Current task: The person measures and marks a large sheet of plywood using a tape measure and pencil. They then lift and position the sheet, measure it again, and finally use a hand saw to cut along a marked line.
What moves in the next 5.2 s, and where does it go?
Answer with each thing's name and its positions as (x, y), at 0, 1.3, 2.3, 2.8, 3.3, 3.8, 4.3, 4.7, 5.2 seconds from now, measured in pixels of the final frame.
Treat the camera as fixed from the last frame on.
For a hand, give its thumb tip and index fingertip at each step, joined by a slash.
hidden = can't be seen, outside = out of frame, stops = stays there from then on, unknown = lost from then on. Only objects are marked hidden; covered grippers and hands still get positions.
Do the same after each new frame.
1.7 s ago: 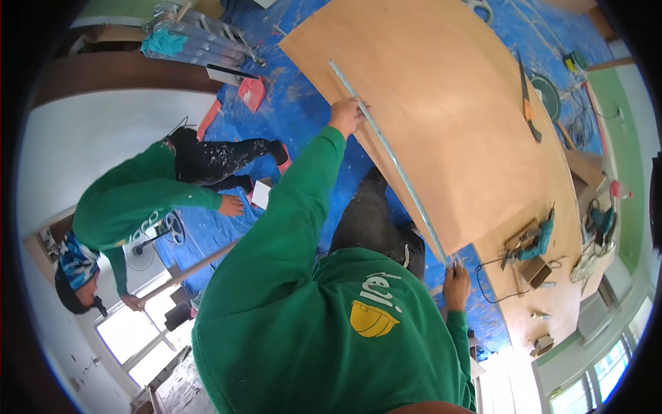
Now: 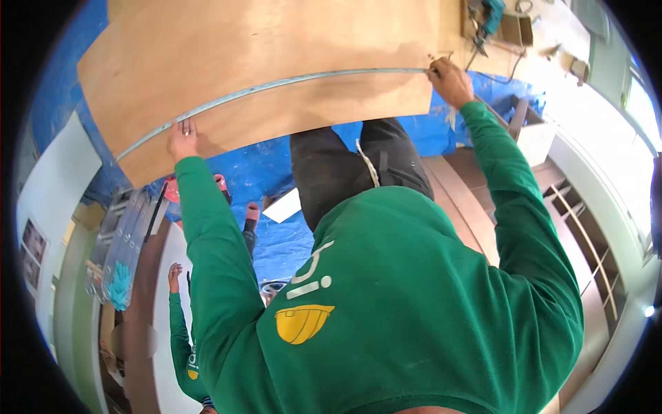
yellow and black tape measure: (300, 78) (371, 69) (371, 69) (371, 69) (368, 69) (370, 68) (363, 68) (368, 68) (362, 71)
left hand: (171, 126)/(176, 119) (320, 73)/(314, 71) (320, 72)/(313, 71) (320, 73)/(313, 72) (318, 72)/(311, 70) (320, 72)/(312, 71) (309, 71)/(303, 72) (317, 72)/(310, 71) (318, 74)/(312, 74)
right hand: (426, 71)/(430, 68) (439, 70)/(443, 71) (442, 71)/(445, 69) (442, 71)/(446, 69) (439, 72)/(444, 69) (443, 71)/(446, 69) (437, 71)/(438, 72) stops

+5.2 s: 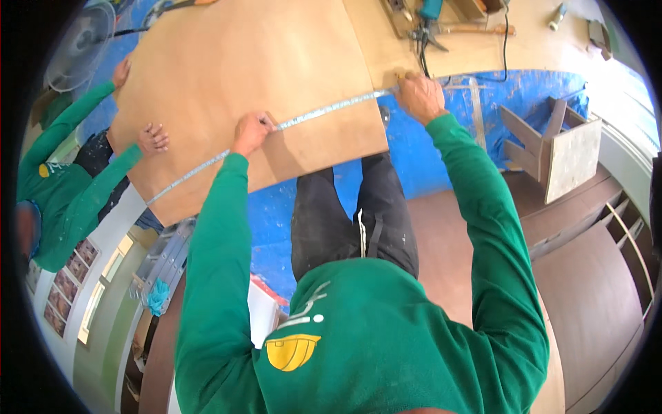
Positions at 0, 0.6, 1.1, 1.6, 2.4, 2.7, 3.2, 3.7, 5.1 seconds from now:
yellow and black tape measure: (308, 116) (301, 121) (308, 114) (311, 113) (311, 112) (310, 112) (310, 112) (311, 111) (270, 200)
yellow pencil: (399, 77) (398, 80) (399, 77) (399, 75) (398, 75) (398, 74) (398, 75) (398, 75) (404, 177)
left hand: (274, 128)/(270, 129) (275, 128)/(271, 129) (274, 127)/(270, 128) (273, 127)/(269, 128) (273, 127)/(268, 127) (273, 127)/(268, 128) (274, 127)/(269, 127) (273, 126)/(268, 126) (246, 205)/(250, 201)
right hand: (400, 92)/(405, 90) (397, 93)/(404, 90) (396, 91)/(406, 87) (395, 90)/(407, 87) (397, 89)/(406, 86) (396, 90)/(407, 87) (397, 90)/(407, 86) (396, 91)/(405, 86) (396, 194)/(410, 184)

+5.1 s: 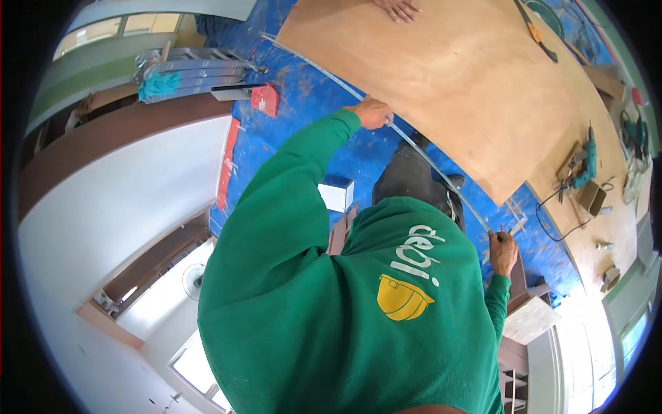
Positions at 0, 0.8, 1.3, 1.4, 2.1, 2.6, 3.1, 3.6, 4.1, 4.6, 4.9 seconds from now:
yellow and black tape measure: (414, 145) (431, 161) (446, 152) (448, 154) (454, 157) stops
yellow pencil: (503, 230) (509, 217) (512, 211) (513, 209) hidden hidden hidden hidden hidden hidden hidden
left hand: (384, 122)/(387, 124) (405, 140)/(403, 140) (411, 122)/(408, 117) (409, 120)/(405, 115) (407, 119)/(403, 114) stops
right hand: (492, 233)/(497, 236) (500, 244)/(506, 244) (503, 215)/(508, 215) (504, 213)/(505, 217) (504, 209)/(508, 209) stops

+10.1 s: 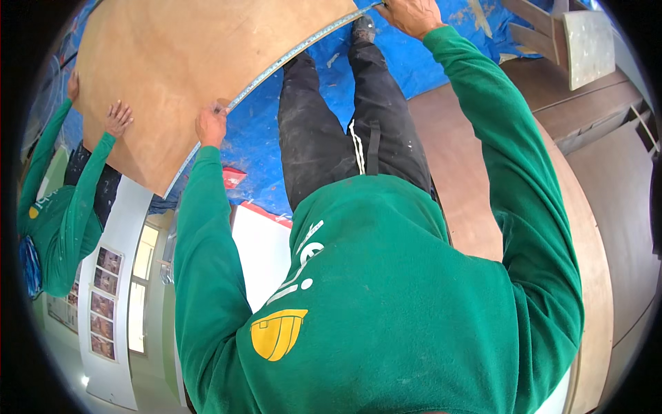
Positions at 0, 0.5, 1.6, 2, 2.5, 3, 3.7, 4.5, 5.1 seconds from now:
yellow and black tape measure: (277, 64) (273, 69) (228, 64) (228, 62) (238, 56) (225, 46) outside outside outside
left hand: (227, 108)/(221, 112) (226, 107)/(223, 110) (205, 87)/(208, 80) (206, 86)/(209, 79) (207, 84)/(209, 79) outside outside outside outside
right hand: (380, 7)/outside (380, 6)/outside outside outside outside outside outside outside outside

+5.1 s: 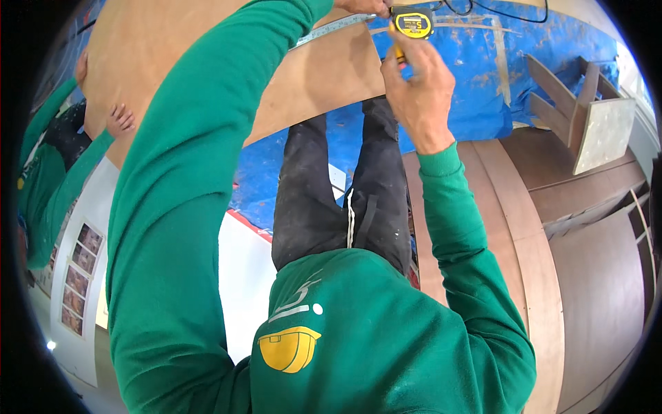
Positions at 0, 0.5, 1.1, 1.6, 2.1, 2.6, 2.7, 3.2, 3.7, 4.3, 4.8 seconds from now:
yellow pencil: (398, 52) (401, 60) (390, 44) stops
right hand: (395, 56)/(395, 37) (387, 50)/(392, 34) (375, 37)/(378, 30) stops

